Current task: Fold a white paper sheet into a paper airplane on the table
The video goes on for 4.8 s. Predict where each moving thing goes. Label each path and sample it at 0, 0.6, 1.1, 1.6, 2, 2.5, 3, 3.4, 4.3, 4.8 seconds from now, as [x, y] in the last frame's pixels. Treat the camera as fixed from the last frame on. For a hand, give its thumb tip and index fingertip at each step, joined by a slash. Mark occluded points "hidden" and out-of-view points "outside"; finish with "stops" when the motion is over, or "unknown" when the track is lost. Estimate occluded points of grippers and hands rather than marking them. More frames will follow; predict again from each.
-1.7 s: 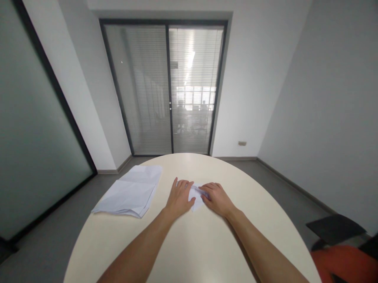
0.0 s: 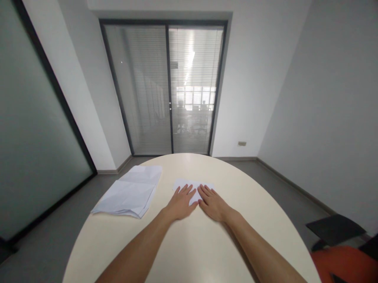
left hand: [198, 203]/[197, 190] [192, 200]/[194, 189] [192, 198]/[192, 188] [192, 197]/[193, 188] [193, 198]/[194, 189] [196, 203]/[196, 190] unknown

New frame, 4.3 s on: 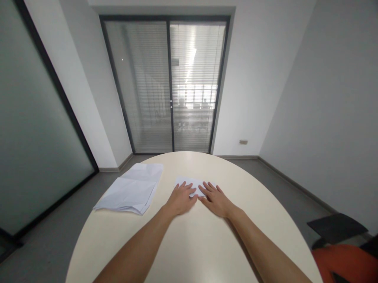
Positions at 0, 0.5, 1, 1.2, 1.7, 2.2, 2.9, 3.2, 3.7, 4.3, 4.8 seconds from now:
folded white paper sheet: [197, 187] [197, 186] [199, 182] [199, 179] [198, 188] [201, 191] [198, 187] stops
left hand: [197, 197]/[197, 190] [189, 193]/[194, 188] [186, 184]/[187, 184] [184, 181]/[185, 180] [183, 183]/[183, 182] [186, 192]/[195, 190] [197, 196]/[195, 187] [196, 196]/[194, 186] [195, 195]/[193, 185] [187, 190]/[185, 184] [186, 190]/[186, 181]
right hand: [199, 197]/[199, 186] [204, 196]/[201, 186] [212, 186]/[210, 188] [213, 183]/[212, 183] [214, 183]/[213, 181] [214, 187]/[214, 186] [202, 193]/[205, 185] stops

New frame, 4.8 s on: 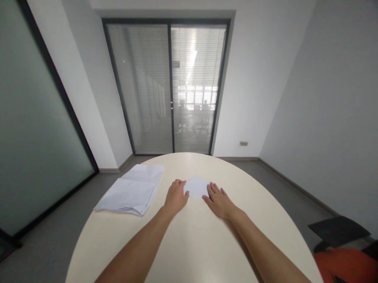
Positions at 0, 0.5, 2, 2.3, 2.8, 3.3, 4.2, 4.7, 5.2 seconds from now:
left hand: [187, 191]/[186, 183] [186, 191]/[187, 185] [197, 197]/[193, 193] [193, 195]/[193, 194] [196, 196]/[193, 192] [194, 193]/[192, 193] [185, 188]/[187, 186] stops
right hand: [204, 196]/[207, 186] [203, 195]/[206, 185] [204, 196]/[209, 185] [204, 197]/[207, 185] [205, 194]/[205, 185] [204, 197]/[204, 186] [214, 190]/[210, 187] [217, 186]/[214, 185] [218, 187]/[214, 183]

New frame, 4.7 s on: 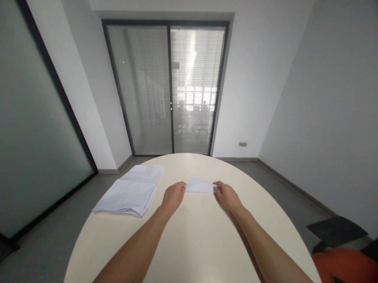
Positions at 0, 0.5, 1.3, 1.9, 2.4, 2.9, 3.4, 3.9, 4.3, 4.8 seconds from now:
left hand: [184, 187]/[186, 187] [183, 189]/[187, 185] [183, 194]/[192, 190] [197, 202]/[198, 191] [194, 198]/[197, 192] [193, 196]/[195, 194] [193, 194]/[193, 196] [193, 195]/[196, 193] [187, 191]/[194, 186] [186, 186]/[192, 177]
right hand: [216, 187]/[214, 186] [217, 188]/[213, 184] [210, 194]/[202, 191] [200, 198]/[203, 186] [198, 204]/[195, 190] [199, 201]/[201, 187] [202, 196]/[200, 188] [200, 194]/[198, 191] [200, 195]/[198, 186] [205, 189]/[200, 177]

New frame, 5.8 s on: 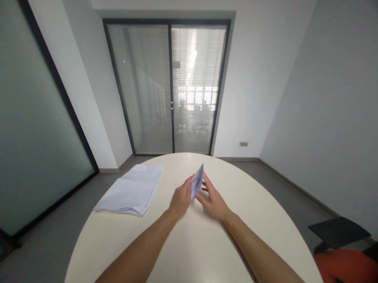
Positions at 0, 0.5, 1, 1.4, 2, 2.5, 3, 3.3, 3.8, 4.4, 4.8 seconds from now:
folded white paper sheet: [197, 182] [194, 184] [198, 188] [198, 187] [198, 189] [196, 187] [198, 189] [196, 189] [200, 193] stops
left hand: [190, 184]/[194, 176] [195, 188]/[193, 173] [193, 188]/[191, 173] [193, 187]/[196, 177] [188, 187]/[190, 174] [186, 185]/[191, 179] [190, 184]/[191, 180] [188, 185]/[190, 180] [197, 199]/[201, 191] [202, 209]/[207, 201] [198, 204]/[203, 194]
right hand: [196, 195]/[203, 172] [198, 193]/[194, 179] [202, 187]/[201, 182] [202, 187]/[204, 185] [208, 188]/[207, 185] [208, 185]/[202, 183] [205, 185]/[205, 180] [202, 189]/[203, 178] [208, 187]/[203, 183] [204, 193]/[200, 187] [204, 194]/[205, 185]

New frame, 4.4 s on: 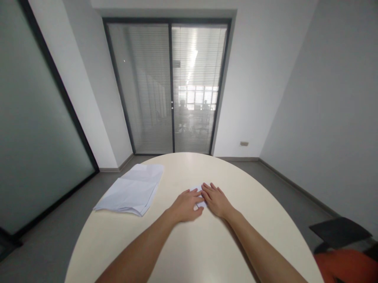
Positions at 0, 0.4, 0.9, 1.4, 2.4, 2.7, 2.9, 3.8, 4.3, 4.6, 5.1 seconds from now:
left hand: [202, 208]/[208, 200] [198, 204]/[203, 194] [202, 208]/[203, 200] [201, 202]/[201, 194] [194, 192]/[196, 191] [192, 190]/[194, 191] [191, 189]/[193, 191] [190, 190]/[192, 184] [189, 192]/[193, 182] [189, 193]/[196, 186] [192, 195]/[198, 192]

